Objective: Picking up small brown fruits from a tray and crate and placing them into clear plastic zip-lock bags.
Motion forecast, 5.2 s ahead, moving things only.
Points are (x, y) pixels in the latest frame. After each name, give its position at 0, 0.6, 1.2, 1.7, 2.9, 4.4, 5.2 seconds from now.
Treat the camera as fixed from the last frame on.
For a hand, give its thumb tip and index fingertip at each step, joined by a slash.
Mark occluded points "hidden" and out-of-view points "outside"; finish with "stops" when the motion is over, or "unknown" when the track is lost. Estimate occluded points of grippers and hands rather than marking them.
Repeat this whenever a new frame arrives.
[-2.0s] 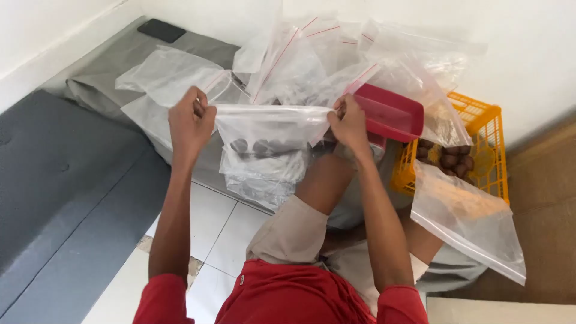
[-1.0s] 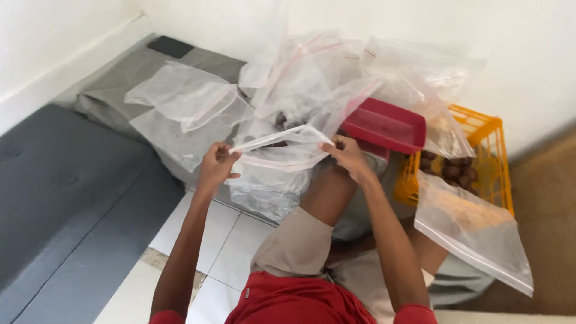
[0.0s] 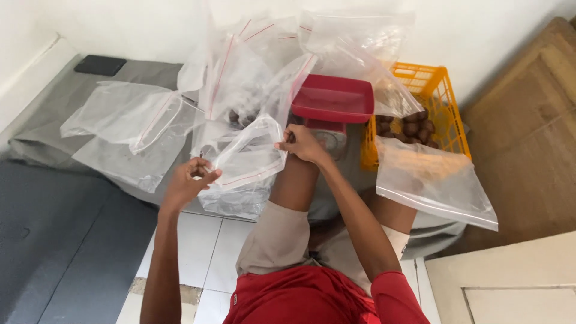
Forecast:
clear zip-lock bag with four brown fruits: (245, 155) (228, 140) (218, 134) (222, 129) (233, 156) (213, 118) (207, 121)
left hand: (221, 174)/(211, 171) (160, 139)/(158, 136) (130, 89)/(136, 97) (158, 128)/(154, 127) (187, 172)/(179, 169) (123, 103)/(132, 93) (108, 72)/(120, 73)
right hand: (277, 145)/(286, 141) (286, 120)/(289, 113) (270, 77)/(275, 80) (273, 104)/(278, 104) (284, 134)/(291, 130) (281, 79)/(270, 70) (270, 64)/(266, 64)

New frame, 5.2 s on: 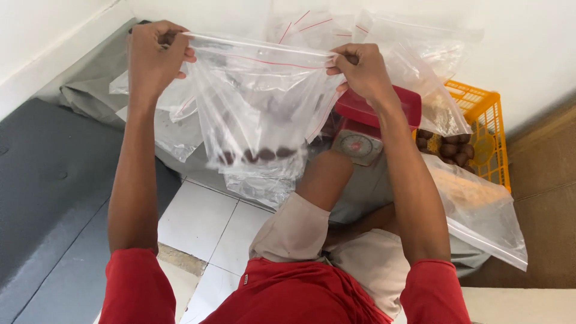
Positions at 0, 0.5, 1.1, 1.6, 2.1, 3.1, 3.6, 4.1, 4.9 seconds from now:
clear zip-lock bag with four brown fruits: (261, 101) (268, 107) (275, 127) (271, 142) (278, 140) (275, 141) stops
left hand: (183, 35)/(193, 38) (204, 90)/(205, 82) (213, 119)/(213, 112) (233, 147)/(232, 146) (245, 159)/(245, 155) (246, 157)/(246, 158) (246, 156)/(245, 158) (246, 158)/(246, 159) (241, 157)/(241, 157)
right hand: (335, 56)/(329, 55) (336, 90)/(331, 86) (337, 116)/(337, 118) (265, 161)/(262, 133) (257, 162)/(253, 151) (252, 163)/(252, 159) (251, 163)/(251, 160) (254, 161)/(253, 158) (262, 161)/(260, 159)

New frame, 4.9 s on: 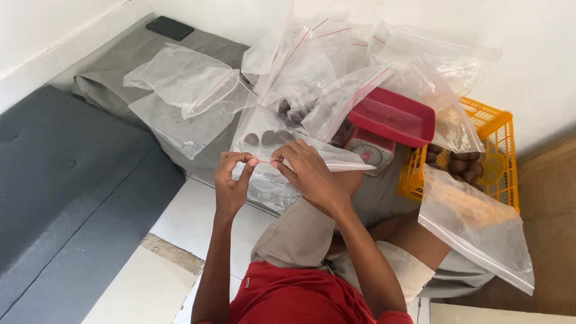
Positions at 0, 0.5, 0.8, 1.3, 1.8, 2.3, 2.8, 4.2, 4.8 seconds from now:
left hand: (255, 160)/(255, 160) (256, 159)/(257, 159) (255, 160)/(257, 159) (252, 157)/(253, 158) (252, 158)/(253, 159) (260, 158)/(260, 159) (261, 159)/(261, 159) (269, 175)/(267, 175) (268, 173)/(266, 169)
right hand: (276, 165)/(274, 163) (275, 167)/(275, 164) (281, 167)/(277, 164) (274, 165)/(272, 160) (274, 163)/(272, 162) (273, 166)/(271, 160) (270, 162)/(269, 164) (285, 168)/(283, 172) (295, 171)/(286, 172)

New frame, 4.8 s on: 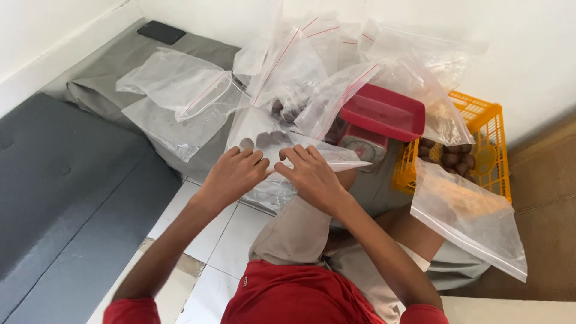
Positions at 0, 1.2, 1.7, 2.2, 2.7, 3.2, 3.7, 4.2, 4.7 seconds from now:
left hand: (262, 171)/(260, 166) (256, 186)/(252, 185) (267, 179)/(266, 178) (258, 182)/(269, 181) (256, 184)/(268, 184) (253, 184)/(264, 183) (250, 184)/(262, 183) (248, 183)/(261, 183) (245, 184)/(258, 182)
right hand: (288, 168)/(280, 169) (301, 177)/(292, 179) (299, 175)/(288, 175) (299, 181)/(296, 181) (301, 178)/(301, 181) (308, 173)/(308, 176) (316, 171)/(314, 174) (322, 168)/(324, 172) (332, 166)/(331, 171)

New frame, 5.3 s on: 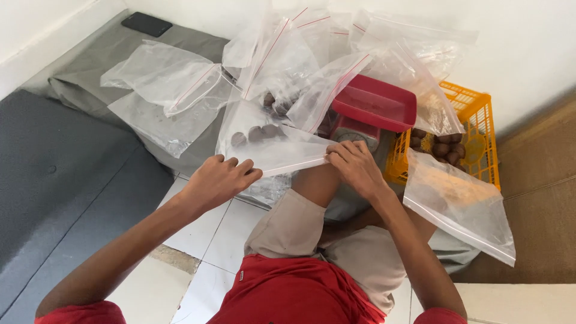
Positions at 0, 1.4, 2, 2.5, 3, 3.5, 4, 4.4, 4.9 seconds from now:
clear zip-lock bag with four brown fruits: (275, 146) (275, 145) (274, 145) (277, 140) (284, 139) (284, 141) stops
left hand: (232, 177)/(244, 176) (221, 170)/(228, 172) (216, 168)/(225, 169) (236, 161)/(230, 165) (225, 137)/(228, 143) (240, 142)/(240, 154) (254, 153)/(257, 167) (253, 154)/(253, 170) (247, 154)/(247, 172)
right hand: (331, 158)/(332, 162) (341, 143)/(345, 155) (343, 152)/(351, 157) (352, 147)/(352, 145) (353, 126)/(352, 132) (351, 136)/(361, 124) (260, 164)/(260, 152) (258, 167)/(263, 166) (255, 164)/(253, 168)

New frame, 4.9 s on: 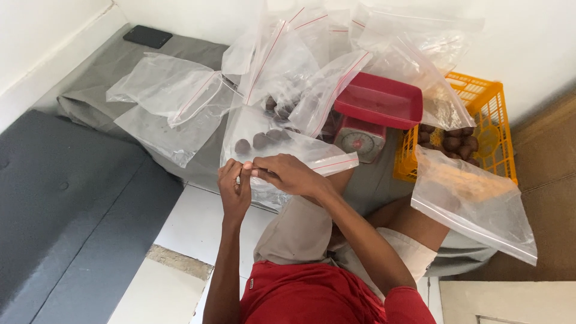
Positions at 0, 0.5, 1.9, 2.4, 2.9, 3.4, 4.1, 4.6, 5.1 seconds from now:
left hand: (249, 163)/(250, 180) (243, 166)/(252, 175) (256, 166)/(257, 170) (255, 170)/(257, 169) (262, 175)/(262, 161) (266, 180)/(251, 182) (265, 178)/(254, 181) (281, 191)/(267, 187) (270, 198)/(258, 184)
right hand: (257, 172)/(256, 177) (257, 169)/(257, 173) (266, 169)/(266, 168) (271, 173)/(272, 172) (278, 178)/(277, 179) (271, 186)/(271, 185) (281, 188)/(282, 188) (281, 190)/(281, 187) (278, 189)/(276, 187)

